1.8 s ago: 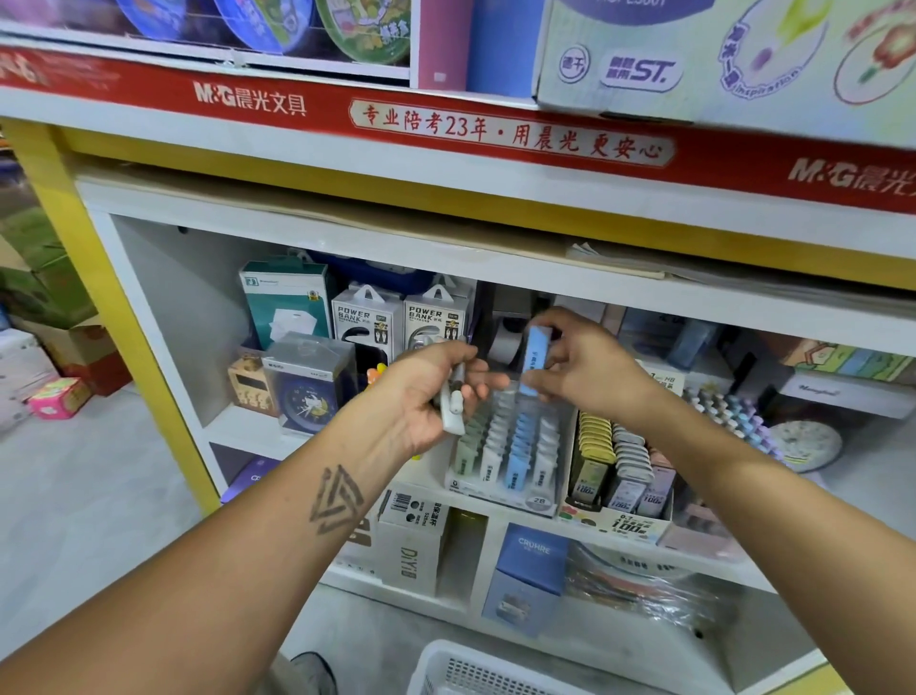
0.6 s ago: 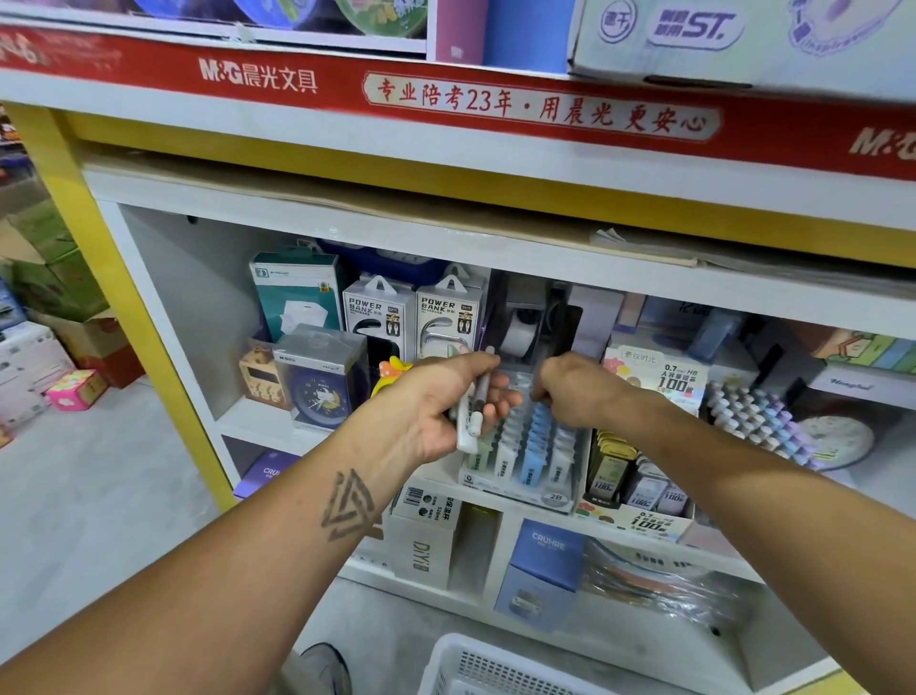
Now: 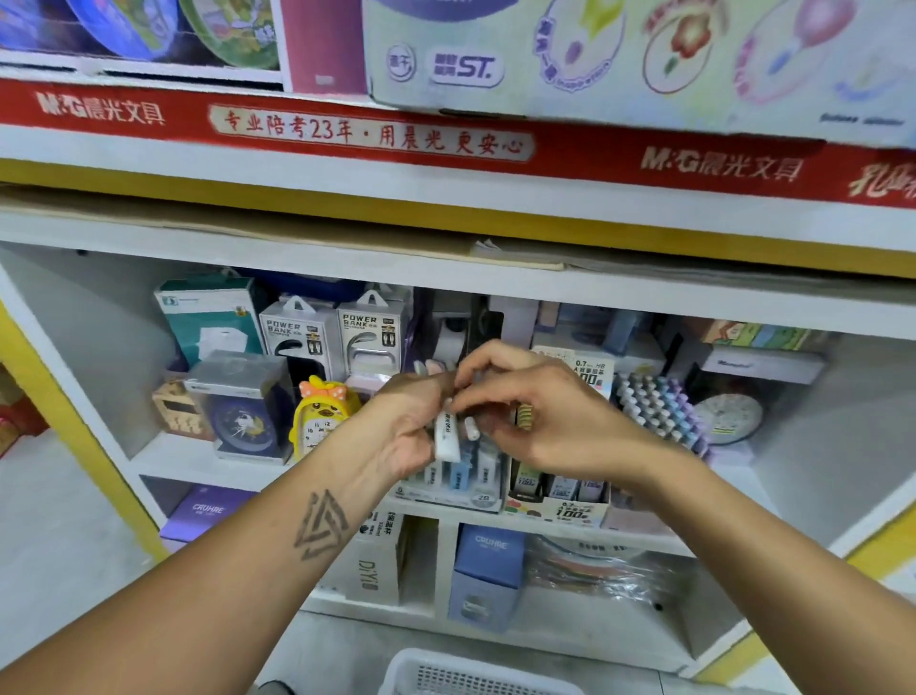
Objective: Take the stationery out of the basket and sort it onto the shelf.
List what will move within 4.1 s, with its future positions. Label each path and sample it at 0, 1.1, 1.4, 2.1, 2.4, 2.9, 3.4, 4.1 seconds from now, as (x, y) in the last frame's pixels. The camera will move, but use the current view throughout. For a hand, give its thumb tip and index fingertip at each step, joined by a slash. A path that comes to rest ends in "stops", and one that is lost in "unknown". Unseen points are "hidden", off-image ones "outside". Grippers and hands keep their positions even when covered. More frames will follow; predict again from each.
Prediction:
white pencil lead case: (447, 433) (587, 425) (609, 437) (615, 439) (614, 440) (523, 381) (492, 394) (487, 409)
grey mechanical pencil: hidden (706, 434) (700, 462) (695, 477) hidden hidden hidden hidden
pink pencil lead case: hidden hidden (580, 402) (584, 411) (581, 414) (429, 365) (398, 388) (402, 389)
green pencil lead case: hidden (560, 419) (565, 415) (570, 422) (567, 425) (420, 391) (375, 398) (379, 399)
left hand: (479, 376)/(485, 380) (611, 423)/(616, 404) (619, 430)/(623, 410) (623, 434)/(626, 423) (617, 446)/(626, 430) (455, 392)/(465, 393) (412, 385)/(422, 390) (417, 381)/(430, 387)
right hand: (489, 423)/(447, 412) (712, 389)/(722, 380) (699, 430)/(712, 425) (693, 450)/(698, 454) (676, 424)/(676, 427) (538, 362)/(540, 351) (498, 370)/(491, 372) (492, 384)/(483, 385)

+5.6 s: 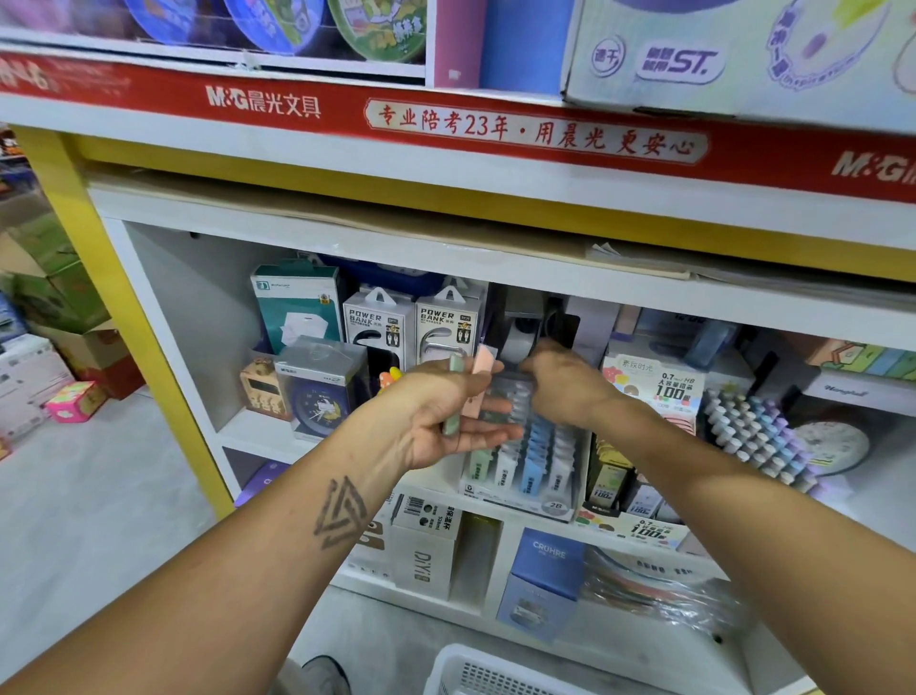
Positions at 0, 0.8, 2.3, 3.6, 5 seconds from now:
pink pencil lead case: (478, 381) (591, 397) (559, 487) (560, 483) hidden
green pencil lead case: (454, 396) (537, 377) (509, 418) (503, 379) hidden
left hand: (493, 380)/(511, 377) (583, 418)/(577, 396) (506, 400)/(506, 391) (501, 485)/(504, 417) (573, 430)/(554, 392)
right hand: (541, 386)/(522, 375) (643, 425)/(627, 394) (579, 475)/(578, 496) (513, 367)/(513, 364) (604, 454)/(616, 404)

